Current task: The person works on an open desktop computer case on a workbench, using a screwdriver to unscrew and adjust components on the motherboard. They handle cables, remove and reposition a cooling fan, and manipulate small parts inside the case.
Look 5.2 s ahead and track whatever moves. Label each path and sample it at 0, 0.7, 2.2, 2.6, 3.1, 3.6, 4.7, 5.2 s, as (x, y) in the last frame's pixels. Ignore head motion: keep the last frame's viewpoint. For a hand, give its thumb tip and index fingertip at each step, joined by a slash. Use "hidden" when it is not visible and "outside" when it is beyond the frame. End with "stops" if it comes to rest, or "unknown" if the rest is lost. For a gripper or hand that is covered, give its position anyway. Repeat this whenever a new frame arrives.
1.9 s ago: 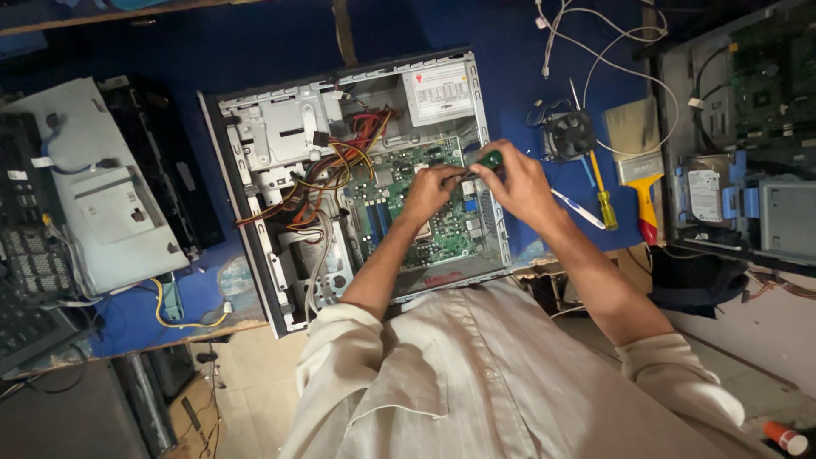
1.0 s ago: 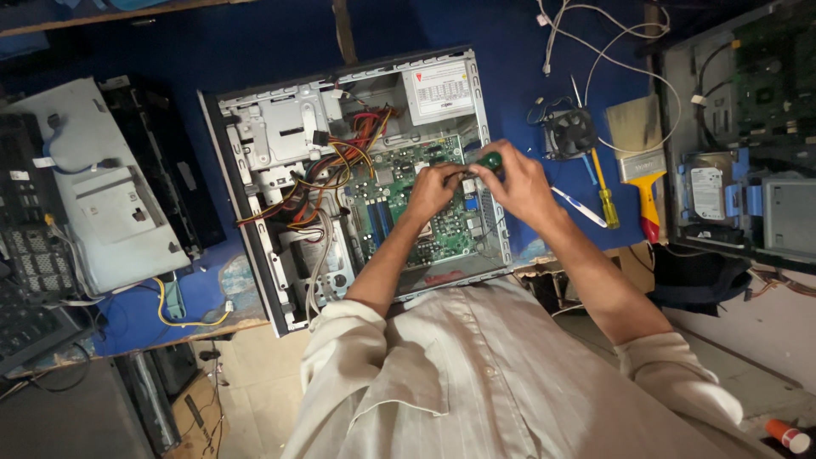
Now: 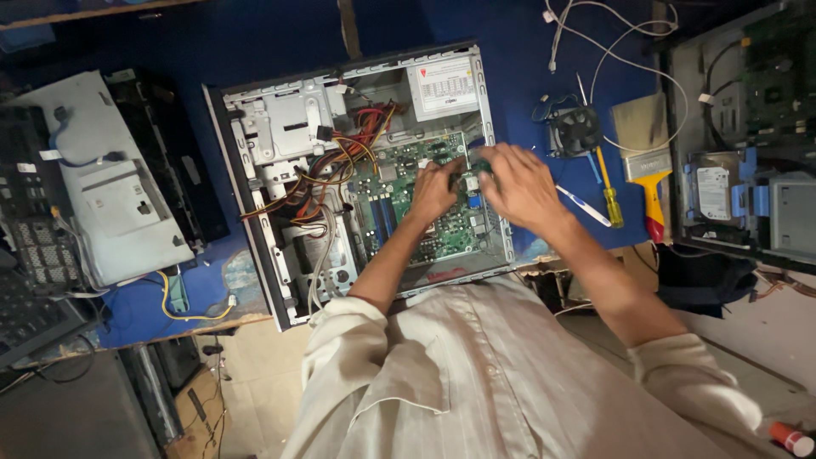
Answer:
green-handled screwdriver: (479, 166) (475, 164) (476, 160) (482, 153) (477, 155) (474, 155) (456, 152) (459, 161)
left hand: (459, 182)/(466, 155) (479, 176)/(475, 156) (490, 164)/(487, 139) (485, 160)/(481, 135) (483, 162)/(478, 140) (490, 153)/(481, 131) (481, 155)/(478, 141) (471, 165)/(469, 150)
right hand: (481, 175)/(486, 154) (475, 148)/(524, 166) (490, 167)/(489, 149) (489, 160)/(487, 138) (486, 165)/(482, 142) (503, 165)/(478, 138) (455, 128)/(468, 152) (475, 122)/(478, 155)

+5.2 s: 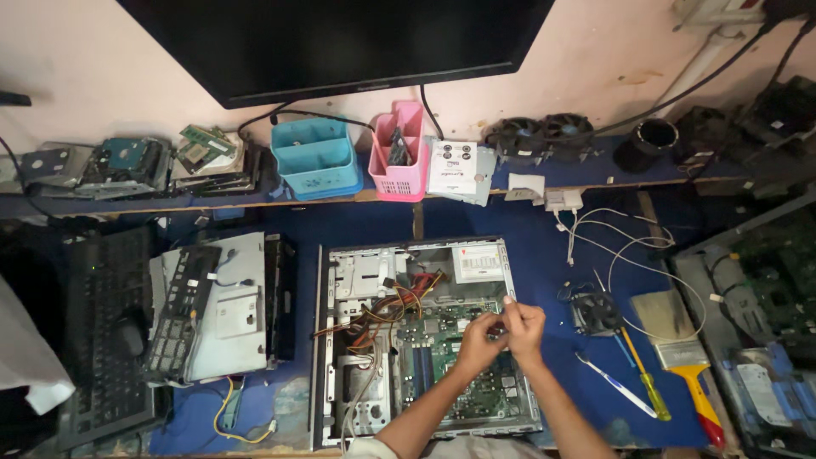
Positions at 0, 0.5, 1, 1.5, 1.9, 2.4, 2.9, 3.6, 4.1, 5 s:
green-handled screwdriver: (496, 330) (484, 329) (485, 336) (485, 335) (452, 317) (416, 372) (454, 342) (602, 339) (616, 382) (615, 385)
left hand: (508, 336)/(506, 323) (504, 337)/(501, 326) (501, 343)/(500, 331) (491, 344)/(490, 333) (473, 323)/(476, 309) (427, 380)/(424, 359) (443, 331)/(465, 330) (454, 356)/(468, 354) (501, 414)/(518, 408) (484, 395)/(489, 388)
right hand: (508, 298)/(512, 326) (483, 322)/(493, 334) (489, 315)/(490, 331) (477, 324)/(485, 323) (575, 314)/(573, 308) (568, 338)/(565, 335) (479, 354)/(477, 343) (633, 315)/(609, 333) (652, 359)/(630, 377) (649, 363)/(631, 379)

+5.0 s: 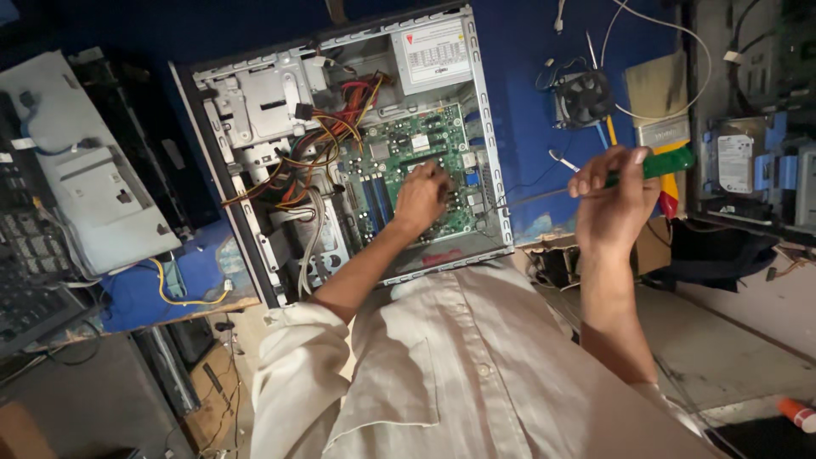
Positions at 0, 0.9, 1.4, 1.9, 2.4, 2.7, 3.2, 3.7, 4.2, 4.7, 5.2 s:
green-handled screwdriver: (597, 182) (605, 186) (596, 167) (589, 170) (601, 192) (614, 219) (603, 219) (609, 237) (615, 244) (615, 245) (618, 251)
left hand: (444, 197)/(449, 188) (453, 214)/(454, 208) (456, 190)/(459, 185) (460, 213)/(470, 210) (462, 225)/(470, 221) (455, 233)/(458, 227) (460, 237)/(467, 230) (462, 238)/(470, 232) (462, 239)/(468, 234) (463, 238)/(461, 233) (460, 239)/(461, 234)
right hand: (646, 153)/(617, 172) (656, 159)/(625, 181) (637, 134)/(612, 151) (621, 139)/(600, 158) (643, 164)/(619, 173) (650, 194)/(629, 209) (643, 197)/(621, 211) (655, 232)/(619, 240) (657, 243)/(624, 246) (659, 245)/(626, 248) (660, 252)/(627, 254)

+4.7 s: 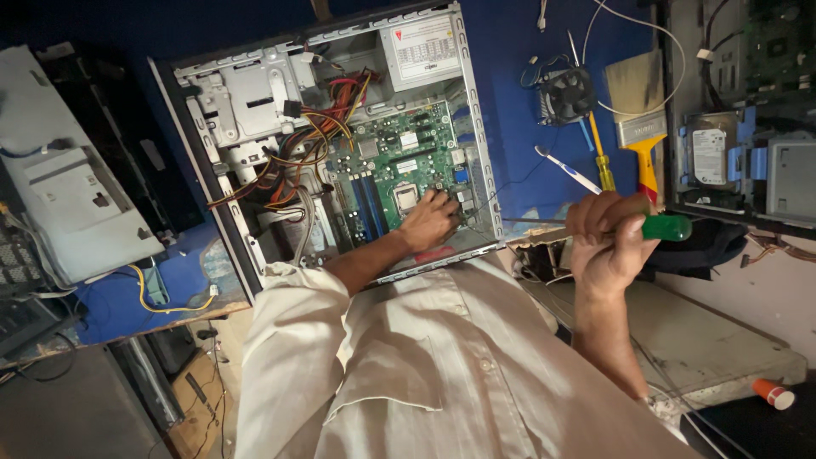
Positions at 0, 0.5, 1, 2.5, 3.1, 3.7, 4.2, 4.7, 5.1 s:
green-handled screwdriver: (602, 224) (605, 229) (602, 229) (599, 234) (600, 234) (593, 219) (597, 220) (599, 238) (550, 217)
left hand: (451, 229)/(450, 225) (449, 231)/(450, 226) (450, 234)/(450, 229) (447, 233)/(455, 227) (451, 232)/(456, 227) (456, 227)/(459, 223) (458, 226)/(458, 221) (457, 216)/(457, 211) (454, 200)/(462, 189)
right hand: (643, 221)/(612, 228) (645, 228)/(613, 233) (643, 230)/(613, 232) (639, 240)/(607, 241) (633, 237)/(604, 242) (622, 218)/(600, 224) (625, 219)/(602, 223) (633, 239)/(610, 242) (577, 209)/(560, 217)

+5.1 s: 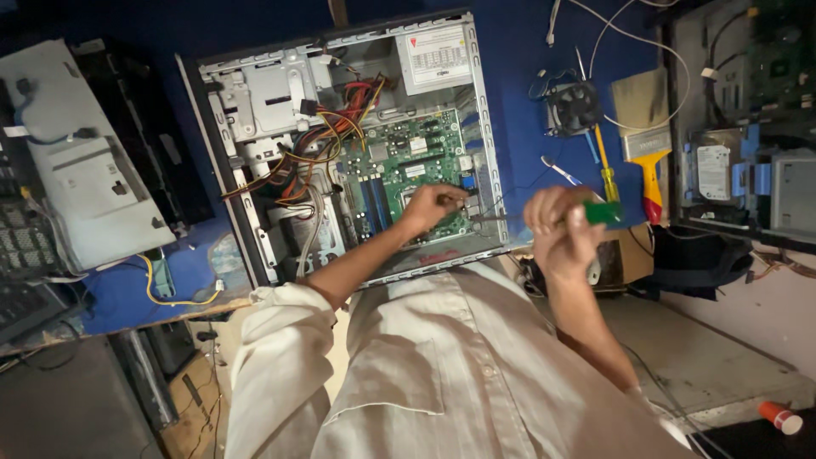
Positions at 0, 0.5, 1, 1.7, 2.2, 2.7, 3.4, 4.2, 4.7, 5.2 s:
green-handled screwdriver: (551, 215) (526, 207) (535, 211) (539, 211) (539, 211) (538, 212) (540, 214) (491, 228) (510, 244) (502, 243)
left hand: (458, 205)/(467, 194) (458, 229)/(467, 225) (456, 236)/(460, 233) (457, 236)/(463, 233) (456, 238)/(463, 234) (455, 238)/(462, 235) (457, 238)/(461, 233) (456, 231)/(463, 225) (460, 234)/(462, 224) (461, 240)/(462, 231)
right hand: (577, 208)/(561, 216) (541, 194)/(537, 203) (550, 199)/(546, 209) (556, 199)/(550, 209) (557, 198)/(549, 207) (557, 199)/(549, 208) (557, 210)/(548, 219) (500, 233)/(492, 219) (518, 250)/(526, 237) (511, 253)/(518, 240)

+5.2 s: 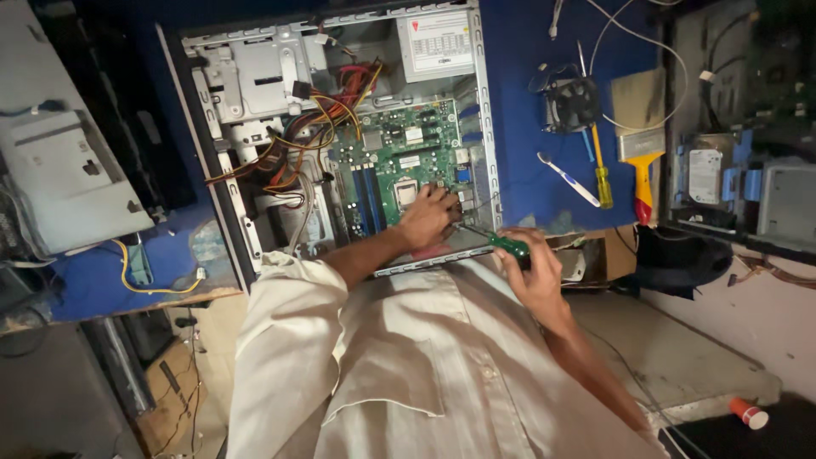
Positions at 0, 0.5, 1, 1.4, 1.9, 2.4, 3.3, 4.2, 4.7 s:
left hand: (450, 232)/(452, 223) (451, 231)/(456, 228) (451, 231)/(456, 226) (449, 234)/(457, 230) (452, 233)/(458, 230) (451, 234)/(454, 231) (447, 229)/(456, 224) (455, 193)/(457, 183) unknown

